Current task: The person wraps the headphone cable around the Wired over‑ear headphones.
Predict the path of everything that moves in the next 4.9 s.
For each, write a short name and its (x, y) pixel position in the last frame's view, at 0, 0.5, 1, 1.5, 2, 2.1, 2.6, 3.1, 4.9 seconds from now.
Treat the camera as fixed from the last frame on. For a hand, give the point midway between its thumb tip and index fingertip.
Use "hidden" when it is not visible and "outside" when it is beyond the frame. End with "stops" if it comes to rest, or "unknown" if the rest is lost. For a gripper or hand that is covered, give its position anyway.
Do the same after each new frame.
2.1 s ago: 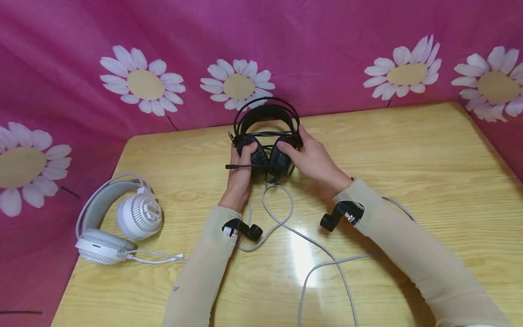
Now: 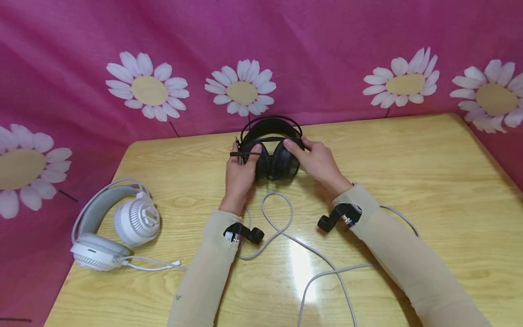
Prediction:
left hand: (250, 143) (248, 143) (236, 142) (215, 139) (209, 132) (207, 130) (193, 120) (170, 125) unknown
right hand: (296, 138) (296, 138) (297, 138) (301, 131) (303, 126) (303, 126) (296, 129) (285, 142) (254, 198)

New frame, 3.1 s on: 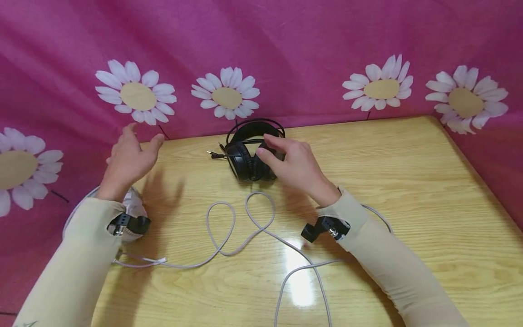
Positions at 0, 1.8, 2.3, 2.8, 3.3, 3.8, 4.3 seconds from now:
white over-ear headphones with cable: (123, 218) hidden (112, 225) (115, 225) (127, 220) (145, 214) (159, 205)
right hand: (264, 145) (236, 198) (224, 216) (175, 209) (162, 204) (175, 198) (186, 194)

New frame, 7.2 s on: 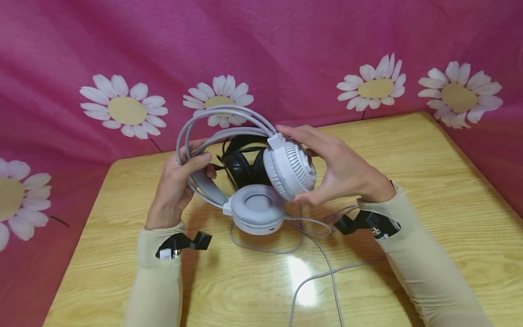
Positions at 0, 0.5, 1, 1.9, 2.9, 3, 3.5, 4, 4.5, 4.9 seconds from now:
white over-ear headphones with cable: (247, 172) (252, 169) (250, 169) (196, 139) (111, 131) (100, 131) (111, 134) (147, 133) (191, 138) (209, 143)
left hand: (215, 150) (212, 158) (208, 161) (146, 165) (80, 181) (74, 184) (84, 184) (109, 173) (149, 164) (164, 163)
right hand: (289, 165) (292, 161) (299, 167) (291, 147) (306, 164) (308, 160) (320, 131) (295, 154) (289, 162) (300, 161)

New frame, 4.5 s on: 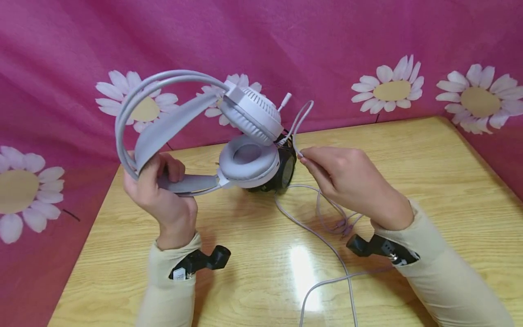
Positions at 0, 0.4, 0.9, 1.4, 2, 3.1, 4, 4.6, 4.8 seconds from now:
white over-ear headphones with cable: (206, 134) (224, 140) (239, 146) (235, 143) (259, 157) (284, 186) (272, 199) (260, 197) (251, 195)
left hand: (163, 159) (178, 159) (194, 163) (191, 162) (224, 164) (240, 170) (220, 168) (207, 161) (197, 163)
right hand: (304, 162) (315, 162) (310, 171) (305, 171) (293, 183) (339, 165) (339, 172) (335, 162) (335, 161)

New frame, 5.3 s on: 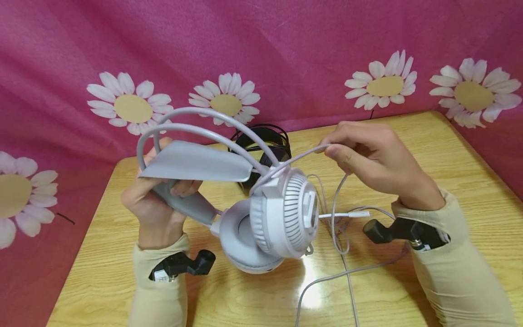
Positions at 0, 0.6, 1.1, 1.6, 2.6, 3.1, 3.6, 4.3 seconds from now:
white over-ear headphones with cable: (237, 193) (224, 185) (238, 194) (257, 190) (275, 125) (281, 124) (281, 122) (270, 121)
left hand: (179, 171) (166, 167) (179, 172) (195, 169) (207, 143) (211, 146) (208, 146) (203, 147)
right hand: (324, 152) (331, 148) (328, 140) (319, 139) unknown

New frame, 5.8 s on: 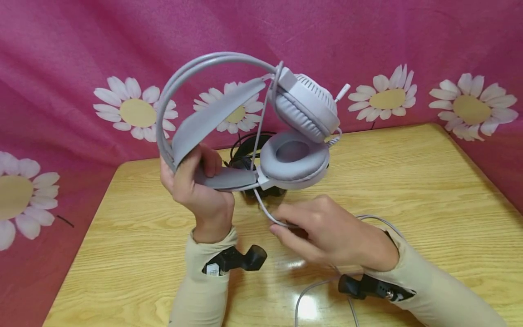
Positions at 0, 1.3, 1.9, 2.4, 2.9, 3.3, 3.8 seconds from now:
white over-ear headphones with cable: (252, 125) (225, 119) (219, 117) (195, 117) (211, 120) (220, 122) (243, 129)
left hand: (201, 150) (180, 147) (178, 140) (157, 139) (172, 141) (182, 140) (204, 143)
right hand: (278, 228) (310, 257) (330, 241) (363, 210) (386, 177) (391, 149) (395, 130)

